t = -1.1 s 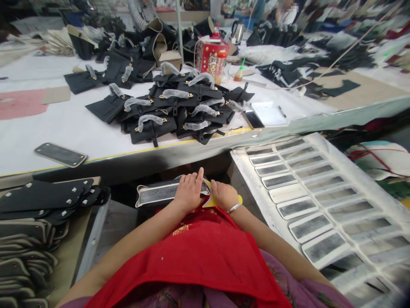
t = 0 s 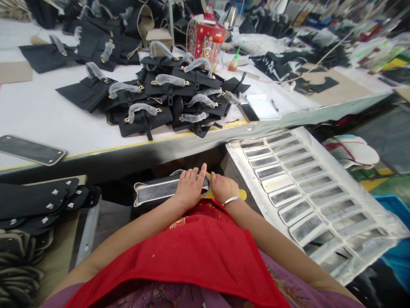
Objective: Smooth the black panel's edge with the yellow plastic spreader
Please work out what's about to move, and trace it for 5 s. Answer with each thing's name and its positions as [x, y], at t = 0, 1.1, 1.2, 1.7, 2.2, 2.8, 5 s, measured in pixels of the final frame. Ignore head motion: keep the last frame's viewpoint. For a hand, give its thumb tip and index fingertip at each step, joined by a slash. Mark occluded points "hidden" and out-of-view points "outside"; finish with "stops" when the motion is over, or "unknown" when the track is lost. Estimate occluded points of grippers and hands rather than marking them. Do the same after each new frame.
yellow plastic spreader: [221, 189] [220, 184] [220, 182] [214, 178] [242, 169] [193, 186] [175, 178]
left hand: [204, 189]/[204, 166] [209, 192]/[203, 167] [209, 191]/[202, 167] [202, 194]/[198, 166] [203, 196]/[200, 171] [202, 191]/[201, 177] [119, 188]/[129, 178]
right hand: [212, 175]/[214, 181] [208, 171]/[210, 175] [207, 171]/[209, 174] [199, 169]/[200, 168] [241, 146]/[228, 161] [198, 161]/[198, 177] [163, 164]/[174, 178]

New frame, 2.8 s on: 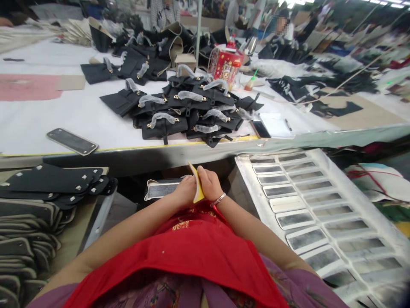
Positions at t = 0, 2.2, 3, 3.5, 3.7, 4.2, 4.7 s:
yellow plastic spreader: [198, 187] [183, 177] [156, 164] [158, 165] [158, 164] [164, 167] [171, 174]
left hand: [206, 195]/[206, 182] [135, 179]/[143, 172] unknown
right hand: [205, 164]/[203, 179] [175, 164]/[182, 178] [137, 176]/[151, 174] [139, 178]/[152, 176] [139, 179]/[152, 176] [142, 177]/[157, 177] [148, 176]/[164, 179]

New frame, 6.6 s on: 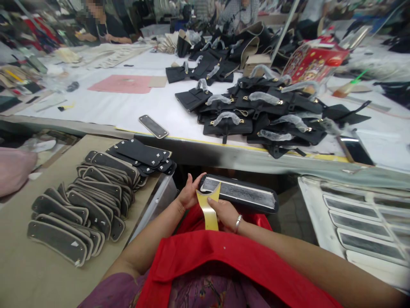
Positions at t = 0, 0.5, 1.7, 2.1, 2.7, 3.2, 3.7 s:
yellow plastic spreader: [209, 210] [202, 203] [210, 199] [205, 204] [205, 208] [210, 204] [236, 196]
black bag with white-edged base panel: [238, 194] [239, 190] [245, 187] [238, 189] [240, 192] [247, 195] [241, 194]
left hand: [190, 173]/[207, 173] [196, 171]/[208, 173] [209, 170]/[214, 173] [207, 172]/[210, 174] [225, 177]/[221, 178] [227, 168]/[223, 167] [201, 177]/[205, 175]
right hand: [208, 198]/[207, 206] [202, 196]/[201, 205] [209, 193]/[206, 204] [206, 198]/[203, 207] [206, 198]/[203, 203] [212, 197]/[208, 204] [235, 195]/[233, 200]

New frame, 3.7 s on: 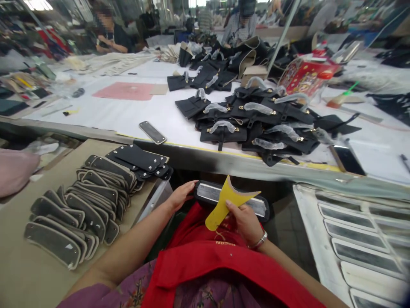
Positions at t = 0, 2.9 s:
yellow plastic spreader: [225, 203] [197, 150]
black bag with white-edged base panel: [232, 200] [222, 195]
left hand: [195, 183]/[199, 181] [189, 189]/[191, 187]
right hand: [225, 202]/[223, 206] [196, 149]/[194, 152]

